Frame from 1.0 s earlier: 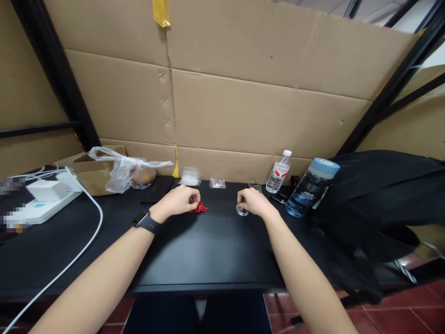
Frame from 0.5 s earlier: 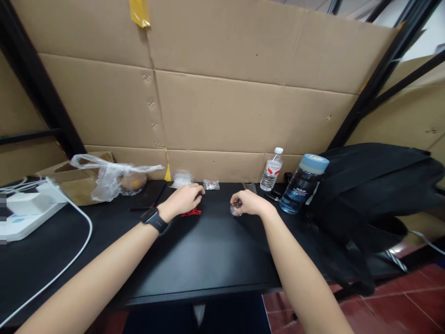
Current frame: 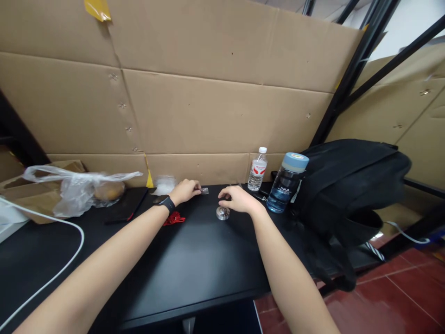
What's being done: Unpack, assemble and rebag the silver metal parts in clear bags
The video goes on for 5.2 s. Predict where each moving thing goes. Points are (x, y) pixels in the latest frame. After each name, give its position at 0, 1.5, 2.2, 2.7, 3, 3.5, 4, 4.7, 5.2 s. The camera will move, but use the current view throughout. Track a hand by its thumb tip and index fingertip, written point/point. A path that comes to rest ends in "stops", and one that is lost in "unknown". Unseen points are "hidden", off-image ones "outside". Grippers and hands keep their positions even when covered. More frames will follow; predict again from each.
small clear plastic bag: (203, 190) (196, 192) (168, 188) hidden hidden hidden hidden hidden hidden
silver metal disc: hidden (202, 229) (202, 228) (199, 202) (196, 203) (220, 211) hidden hidden hidden
silver metal disc: hidden hidden hidden (198, 229) (198, 229) (198, 229) (202, 228) (205, 199) (223, 210)
small red plastic pin: hidden hidden hidden (199, 231) (199, 231) (199, 231) (197, 220) (194, 204) (167, 213)
left hand: (200, 192)/(200, 191) (194, 208)/(200, 205) (173, 197)/(172, 197) (180, 197)/(181, 193) (193, 206)/(196, 206) (176, 211)/(175, 209) (202, 229)/(202, 230) (192, 200)/(193, 203) (169, 216)/(178, 216)
right hand: (220, 204)/(218, 200) (203, 201)/(205, 188) (207, 244)/(200, 229) (197, 214)/(198, 199) (192, 214)/(194, 198) (224, 216)/(220, 207) (215, 225)/(208, 210) (202, 211)/(202, 194) (222, 215)/(221, 205)

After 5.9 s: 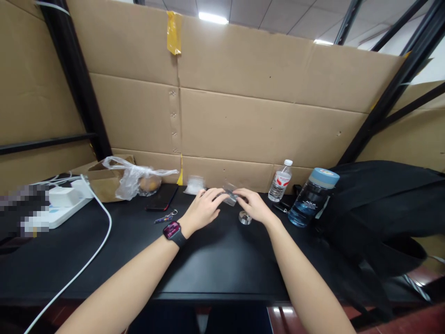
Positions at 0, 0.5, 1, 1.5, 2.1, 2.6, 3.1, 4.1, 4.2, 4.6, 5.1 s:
small clear plastic bag: (230, 194) (214, 187) (196, 186) (196, 184) hidden hidden hidden hidden hidden hidden hidden
left hand: (217, 208)/(229, 196) (212, 200)/(216, 200) (199, 198)/(203, 196) (199, 198)/(202, 192) (204, 200)/(204, 198) (216, 227)/(216, 209) (216, 226)/(216, 209) (220, 215)/(221, 204) (220, 216)/(221, 205) (220, 217)/(219, 205) (206, 222)/(209, 214)
right hand: (239, 198)/(231, 193) (230, 204)/(223, 193) (240, 201)/(236, 192) (242, 202)/(240, 195) (241, 216)/(242, 202) (238, 232)/(234, 208) (238, 232)/(234, 208) (223, 212)/(229, 196) (223, 212)/(229, 197) (223, 212)/(227, 199) (241, 221)/(239, 205)

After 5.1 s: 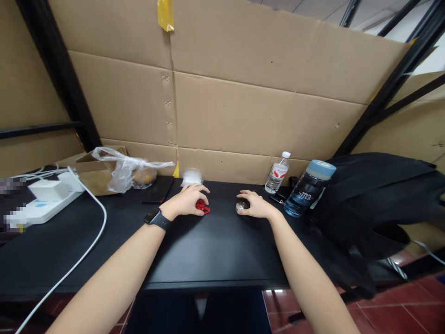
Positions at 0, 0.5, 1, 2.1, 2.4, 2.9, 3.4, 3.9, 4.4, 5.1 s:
silver metal disc: hidden (241, 206) (238, 198) (225, 194) (224, 195) (224, 196) (223, 202) (226, 217) stops
silver metal disc: hidden hidden hidden hidden hidden hidden hidden hidden (241, 207) (223, 192)
small red plastic pin: hidden hidden hidden (221, 194) (220, 194) (222, 195) (226, 202) (228, 215) stops
left hand: (204, 213)/(207, 206) (208, 214)/(210, 214) (217, 210)/(216, 214) (221, 195)/(222, 195) (221, 196)/(222, 196) (223, 196)/(223, 197) (223, 204)/(225, 196) (210, 209)/(209, 211) (219, 202)/(219, 204) (221, 192)/(221, 192)
right hand: (238, 213)/(236, 197) (241, 214)/(238, 204) (236, 207)/(234, 195) (221, 204)/(224, 190) (220, 205)/(224, 194) (226, 198)/(225, 198) (229, 200)/(228, 202) (236, 213)/(232, 204) (242, 213)/(237, 204) (221, 201)/(225, 190)

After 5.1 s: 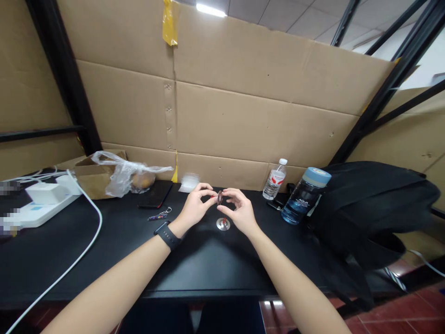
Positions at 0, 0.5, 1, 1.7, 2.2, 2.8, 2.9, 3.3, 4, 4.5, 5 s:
silver metal disc: (223, 224) (223, 224) (223, 224) (223, 224) (223, 224) (223, 224) (223, 224) (223, 224) (223, 224) (222, 223) (217, 200)
silver metal disc: (220, 198) (221, 199) (222, 199) (221, 199) (220, 199) (224, 208) (225, 205) (224, 208) (225, 207) (224, 208) (224, 201)
small red plastic pin: (224, 222) (224, 222) (224, 222) (224, 222) (224, 222) (224, 222) (224, 222) (224, 222) (224, 222) (223, 219) (213, 199)
small red plastic pin: (216, 198) (217, 198) (219, 199) (219, 200) (218, 199) (226, 206) (227, 202) (228, 205) (227, 204) stops
left hand: (218, 197)/(219, 198) (218, 200)/(219, 200) (220, 199)/(221, 200) (219, 200)/(220, 201) (219, 199)/(219, 199) (218, 213)/(220, 210) (214, 209)/(219, 207) (202, 207)/(203, 207) (206, 209)/(208, 209) (222, 219)/(223, 223) (213, 199)/(213, 203)
right hand: (218, 207)/(222, 195) (219, 207)/(223, 199) (220, 208)/(224, 198) (220, 207)/(223, 199) (224, 202)/(222, 201) (227, 202)/(226, 204) (229, 201)/(228, 202) (229, 205)/(228, 206) (234, 212)/(228, 203) (227, 206)/(226, 209) (227, 202)/(226, 203)

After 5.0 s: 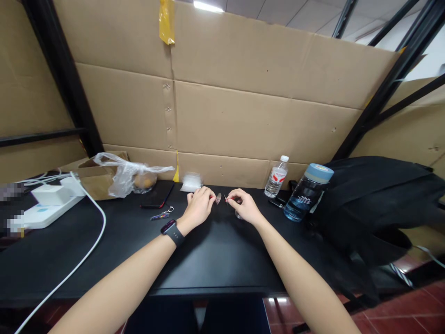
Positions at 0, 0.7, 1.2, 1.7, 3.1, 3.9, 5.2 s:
small clear plastic bag: hidden hidden hidden hidden (221, 208) (227, 217) (223, 207)
silver metal disc: (218, 199) (221, 199) (226, 199) (234, 192) hidden hidden hidden
silver metal disc: (226, 199) (223, 199) (227, 199) (235, 192) hidden hidden hidden
small red plastic pin: (215, 198) (218, 198) (221, 199) (230, 193) hidden hidden hidden
small red plastic pin: (229, 199) (226, 199) (230, 200) (238, 194) hidden hidden hidden
left hand: (215, 198)/(215, 201) (218, 199)/(218, 200) (211, 193)/(212, 195) (187, 189)/(188, 192) (220, 237)/(231, 232) (214, 233)/(226, 224) (215, 208)/(218, 210)
right hand: (229, 200)/(228, 201) (224, 201)/(223, 193) (224, 205)/(226, 192) (232, 200)/(235, 188) (232, 227)/(233, 221) (226, 213)/(226, 205) (228, 209)/(223, 208)

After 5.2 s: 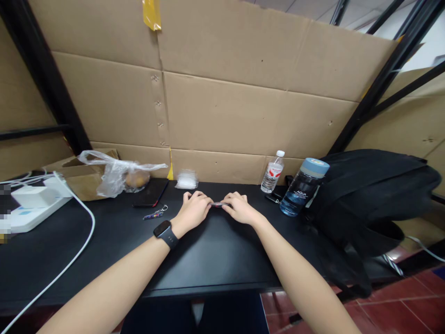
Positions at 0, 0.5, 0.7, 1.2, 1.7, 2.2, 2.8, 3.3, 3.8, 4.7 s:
small clear plastic bag: (217, 204) (215, 207) (213, 204) (203, 183) stops
silver metal disc: hidden hidden hidden hidden (236, 208) (235, 207) (215, 194) (214, 195) (217, 199) (218, 218)
small red plastic pin: hidden hidden hidden hidden hidden (204, 197) (211, 194) (212, 195) (215, 202) (221, 215)
left hand: (210, 205)/(214, 207) (212, 203)/(212, 197) (200, 191)/(202, 190) (196, 209)/(200, 204) (198, 206)/(198, 210) (208, 200)/(207, 200) (212, 195)/(212, 197) (211, 196)/(212, 197) (214, 200)/(215, 201) (198, 206)/(201, 205)
right hand: (223, 206)/(218, 205) (221, 209)/(218, 202) (221, 209)/(218, 204) (212, 187)/(206, 184) (239, 214)/(233, 197) (238, 214)/(232, 202) (215, 206)/(219, 195) (217, 199)/(217, 199) (218, 201)/(218, 203) (222, 214)/(222, 214)

